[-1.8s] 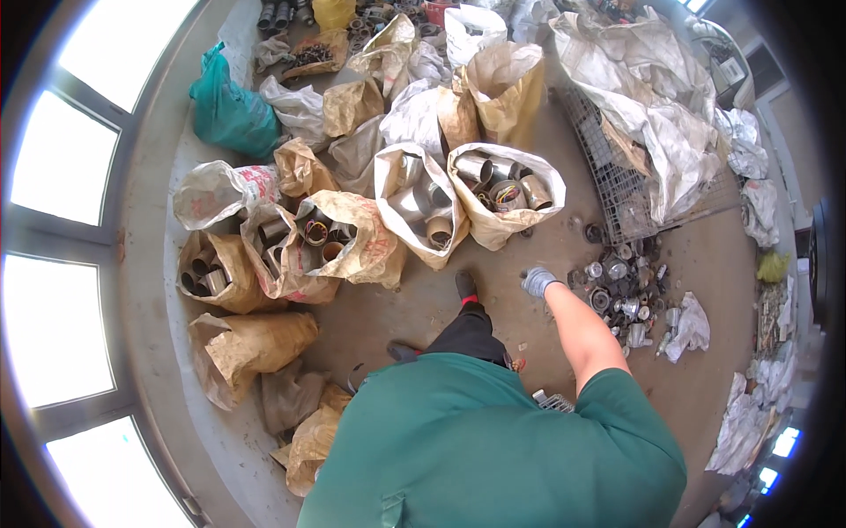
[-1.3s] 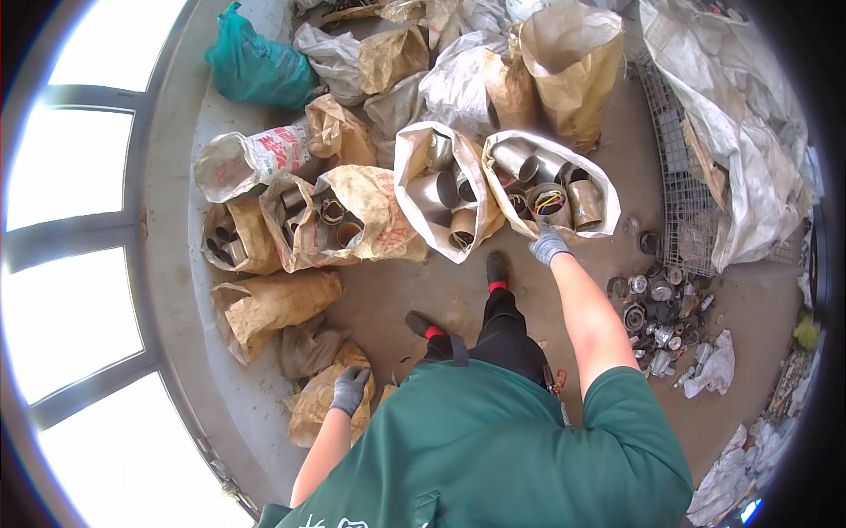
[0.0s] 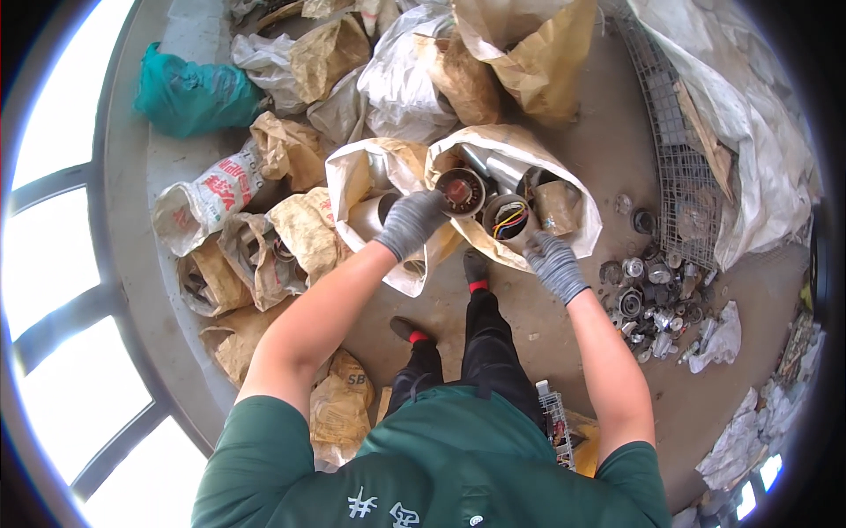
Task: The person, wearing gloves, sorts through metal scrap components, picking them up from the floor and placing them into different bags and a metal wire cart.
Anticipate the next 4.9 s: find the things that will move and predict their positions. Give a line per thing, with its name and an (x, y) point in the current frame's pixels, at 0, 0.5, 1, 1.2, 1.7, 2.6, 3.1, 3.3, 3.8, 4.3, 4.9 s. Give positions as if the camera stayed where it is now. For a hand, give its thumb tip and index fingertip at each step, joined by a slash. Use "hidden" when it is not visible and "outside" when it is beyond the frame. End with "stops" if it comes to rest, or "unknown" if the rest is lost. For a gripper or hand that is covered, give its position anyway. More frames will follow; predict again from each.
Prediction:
dull silver motor stator with yellow wires: (459, 191) (423, 270) (437, 277) (430, 286) (388, 336) (389, 339) (390, 353) (377, 384) (407, 460) (509, 518) hidden
shiny motor stator with copper coils: (502, 169) (502, 169) (502, 169) (502, 169) (494, 175) (477, 187) (440, 313) (421, 344) (403, 442) (497, 510) hidden
left hand: (446, 217)/(445, 207) (378, 275)/(399, 267) (439, 314)/(433, 303) (396, 287)/(397, 269) (371, 345)/(372, 330) (374, 347)/(376, 334) (383, 360)/(389, 348) (376, 381)/(385, 371) (403, 453)/(407, 446) (507, 514)/(510, 508) (462, 462)/(466, 459)
right hand: (529, 251)/(529, 238) (487, 228)/(454, 226) (457, 284)/(445, 265) (452, 290)/(445, 287) (459, 165)/(459, 156) (503, 213)/(504, 207) (472, 289)/(456, 298) (447, 319)/(436, 330) (396, 432)/(401, 426) (453, 339)/(459, 326) (599, 293)/(594, 275)

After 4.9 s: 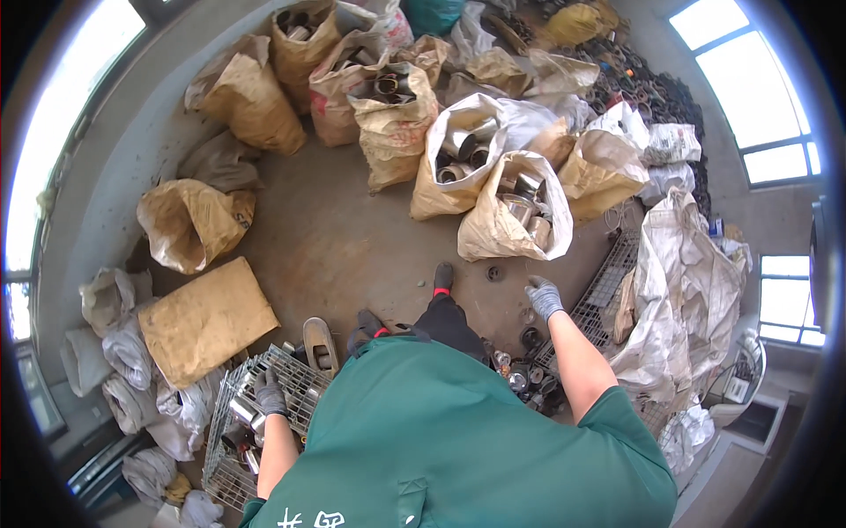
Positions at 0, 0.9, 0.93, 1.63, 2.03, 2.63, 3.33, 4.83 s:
tarnished tan motor stator: (539, 232) (530, 229) (531, 230) (480, 241) (439, 257) (405, 291) (408, 302) (420, 283)
large shiny steel motor stator: (518, 210) (518, 210) (518, 210) (518, 210) (497, 210) (493, 153) (477, 124) (477, 124)
left hand: (269, 370)/(270, 373) (403, 274)/(395, 276) (411, 268)/(404, 270) (489, 231)/(473, 223) (442, 265)/(430, 253) (407, 299)/(395, 288) (411, 313)/(400, 300) (421, 286)/(399, 271)
right hand: (527, 287)/(529, 277) (542, 234)/(544, 221) (544, 236)/(544, 224) (499, 253)/(489, 246) (504, 212)/(502, 225) (509, 163)/(510, 149) (499, 205)/(499, 203) (518, 224)/(515, 214)

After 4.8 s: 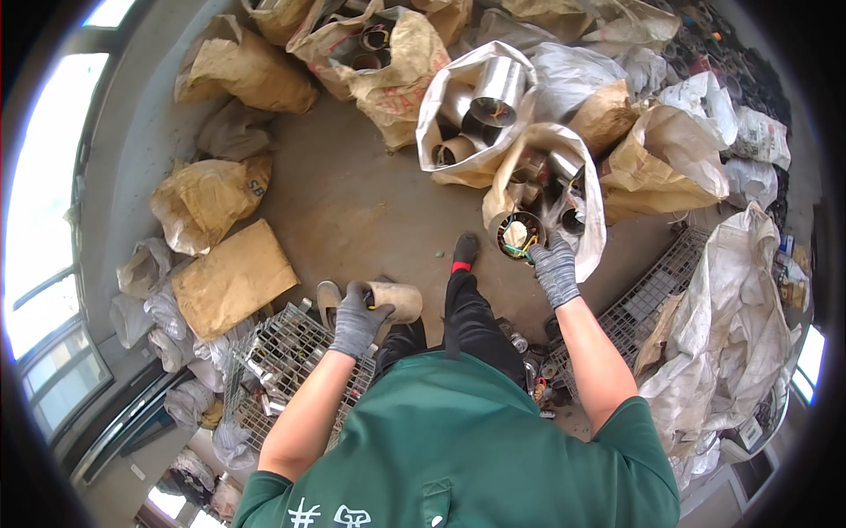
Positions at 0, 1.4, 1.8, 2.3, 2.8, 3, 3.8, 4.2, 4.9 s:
silver motor stator with red and yellow wires: hidden hidden hidden hidden (515, 229) (517, 241) (533, 212) (527, 249) (490, 270)
left hand: (391, 309)/(368, 289) (281, 422)/(279, 422) (312, 359)/(313, 358) (323, 375)/(323, 374) (334, 366)/(335, 363) (339, 359)/(339, 356) (400, 302)/(399, 296) (512, 261)/(525, 234) (479, 289)/(475, 284)
right hand: (531, 247)/(534, 228) (440, 284)/(445, 278) (553, 229)/(555, 223) (509, 183)/(518, 191) (521, 223)/(521, 213) (530, 236)/(524, 230) (537, 228)/(539, 221) (531, 276)/(526, 267) (500, 299)/(494, 294)

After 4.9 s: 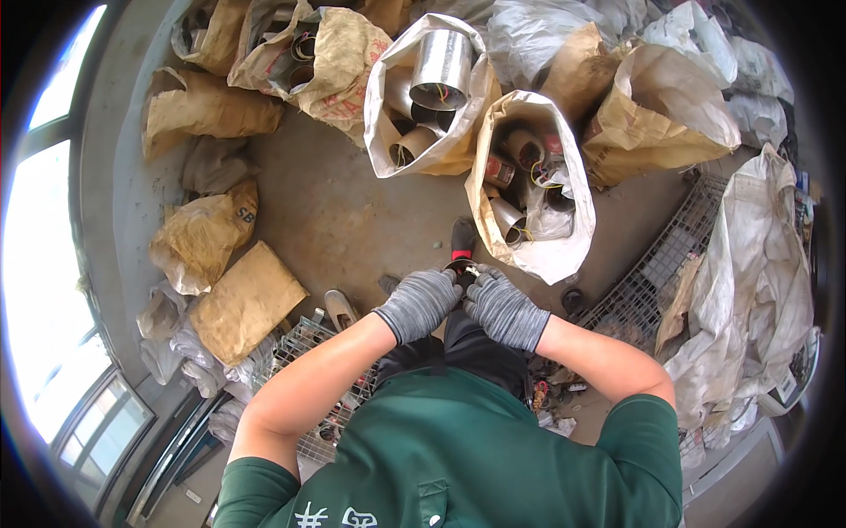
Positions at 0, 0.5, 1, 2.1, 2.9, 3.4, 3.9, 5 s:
silver motor stator with red and yellow wires: (461, 277) (393, 269) (319, 317) (264, 399) hidden hidden hidden hidden
translucent white plastic bag: (547, 209) (543, 199) (546, 199) (360, 296) (234, 335) (176, 402) (230, 304) (230, 304)
steel motor stator with orange coils and teal wire: hidden hidden hidden hidden (295, 294) (278, 337) (287, 387) hidden
left hand: (451, 301)/(447, 295) (382, 300)/(383, 301) (323, 353)/(320, 349) (276, 391)/(276, 385) (216, 345)/(219, 341) (225, 379)/(218, 371) (271, 392)/(280, 386) (308, 361)/(308, 353)
right hand: (475, 309)/(470, 303) (544, 190)/(551, 190) (568, 189)/(569, 193) (369, 313)/(371, 299) (292, 279)/(294, 279) (270, 328)/(268, 328) (264, 370)/(273, 366) (534, 240)/(530, 231)

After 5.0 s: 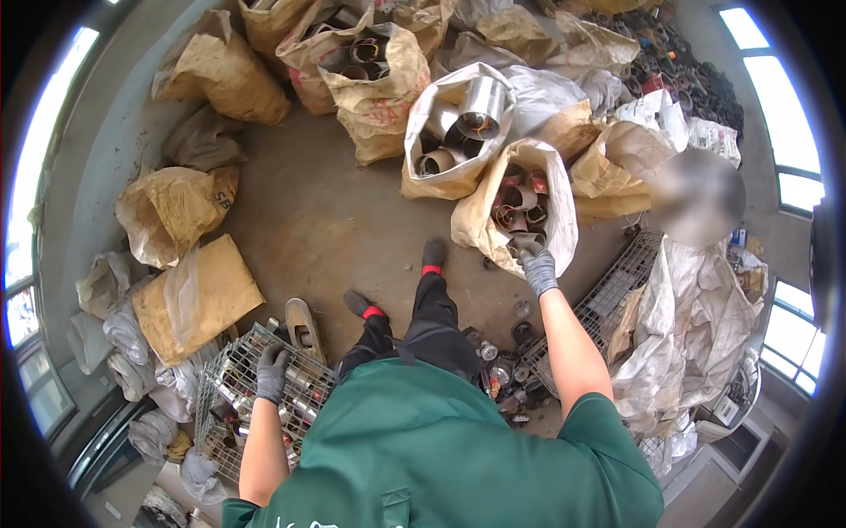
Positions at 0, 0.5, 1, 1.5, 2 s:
labeled motor stator with blue and yellow wires: hidden (527, 249) (541, 248) (526, 249) (474, 249)
left hand: (289, 351)/(288, 344) (344, 340)/(342, 333) (413, 290)/(408, 282) (518, 262)/(528, 236) (469, 259)/(462, 245)
right hand: (530, 253)/(527, 247) (532, 232)/(541, 231) (549, 247)/(551, 247) (535, 256)/(512, 250) (527, 229)/(526, 234)

